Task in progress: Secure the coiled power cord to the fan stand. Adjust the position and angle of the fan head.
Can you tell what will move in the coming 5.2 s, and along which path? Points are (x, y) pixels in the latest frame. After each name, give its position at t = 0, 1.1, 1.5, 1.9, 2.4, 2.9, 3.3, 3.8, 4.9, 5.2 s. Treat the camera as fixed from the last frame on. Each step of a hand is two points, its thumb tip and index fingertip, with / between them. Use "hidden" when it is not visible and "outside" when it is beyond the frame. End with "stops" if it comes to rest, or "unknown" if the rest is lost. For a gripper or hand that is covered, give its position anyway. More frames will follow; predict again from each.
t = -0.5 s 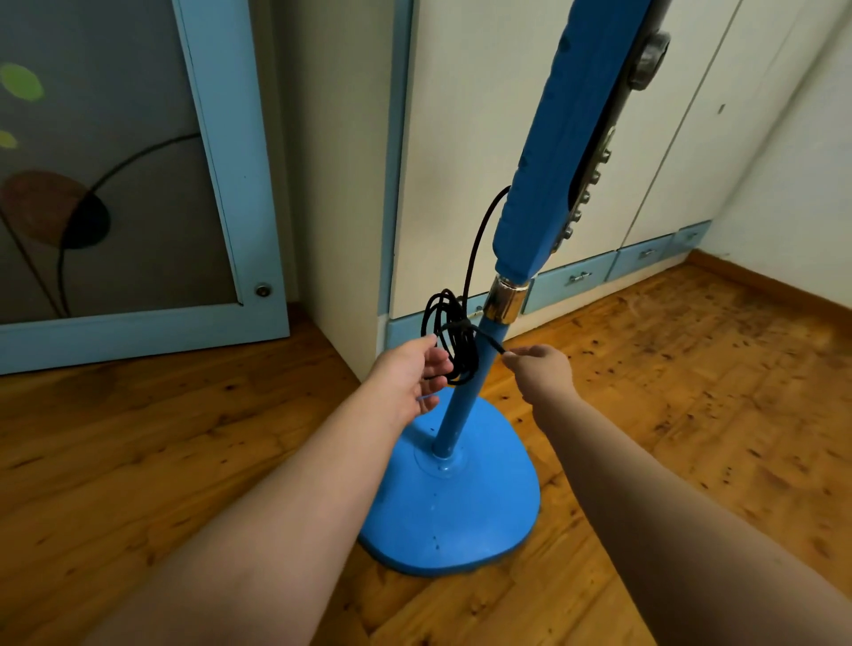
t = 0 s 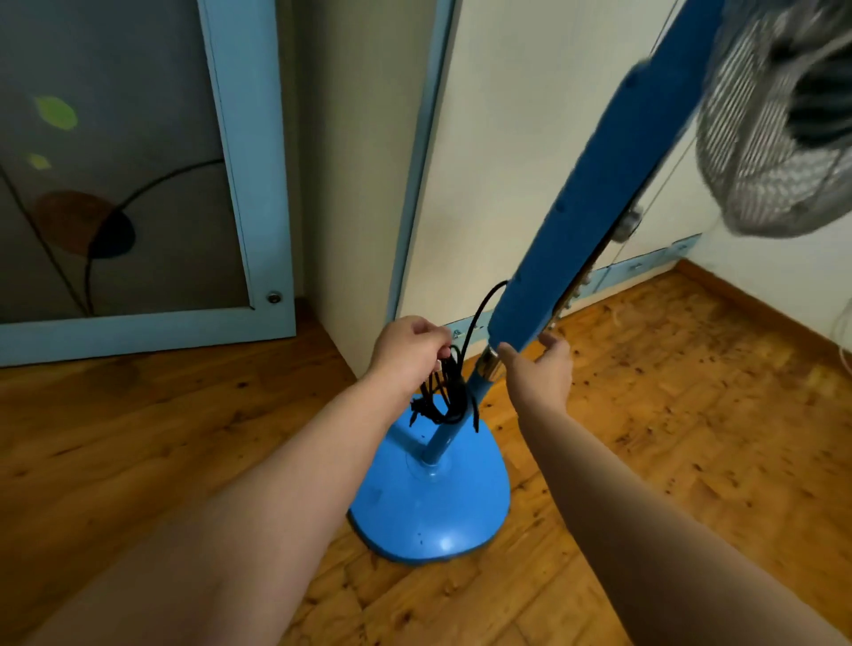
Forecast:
blue pedestal fan: (606, 180) (606, 180) (606, 180) (606, 180) (685, 229) (697, 253) (692, 249) (752, 199) outside outside
coiled black power cord: (446, 390) (445, 370) (445, 370) (445, 370) (445, 370) (455, 377) (453, 371) (480, 345) (668, 274) (706, 268)
left hand: (448, 326)/(455, 335) outside outside outside (584, 103)/(595, 100) (627, 155)/(635, 147) (636, 159)/(642, 137) (735, 102)/(723, 72) outside outside
right hand: (501, 338)/(540, 330) outside/(650, 20) outside/(646, 56) (647, 5)/(701, 81) (641, 42)/(714, 79) (657, 36)/(756, 75) (677, 31)/(751, 53) outside outside outside

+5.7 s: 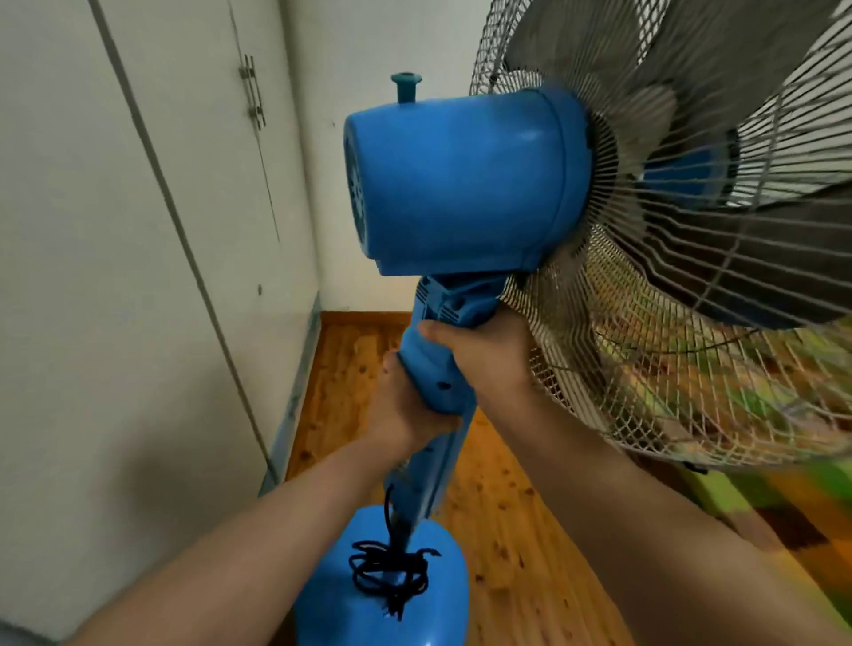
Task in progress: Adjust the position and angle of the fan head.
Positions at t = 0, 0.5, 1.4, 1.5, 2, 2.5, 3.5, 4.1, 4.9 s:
blue pedestal fan: (455, 306) (403, 229) (394, 174) (393, 172) (376, 161) (371, 161) (360, 184) stops
coiled black power cord: (390, 573) (358, 413) (366, 292) (366, 284) (354, 253) (353, 236) (344, 233) (343, 230) (348, 226)
left hand: (463, 412)/(415, 357) (410, 305)/(383, 270) (399, 221)/(377, 203) (399, 217)/(376, 199) (381, 200)/(364, 185) (376, 195)/(362, 184) (364, 204)/(353, 198) (362, 206)/(353, 199) (360, 197)/(356, 194)
right hand: (413, 321)/(445, 314) (375, 230)/(402, 231) (376, 174)/(392, 175) (375, 172)/(390, 172) (359, 160)/(373, 160) (360, 161)/(369, 158) (350, 182)/(360, 182) (347, 179)/(361, 180) (353, 181)/(370, 183)

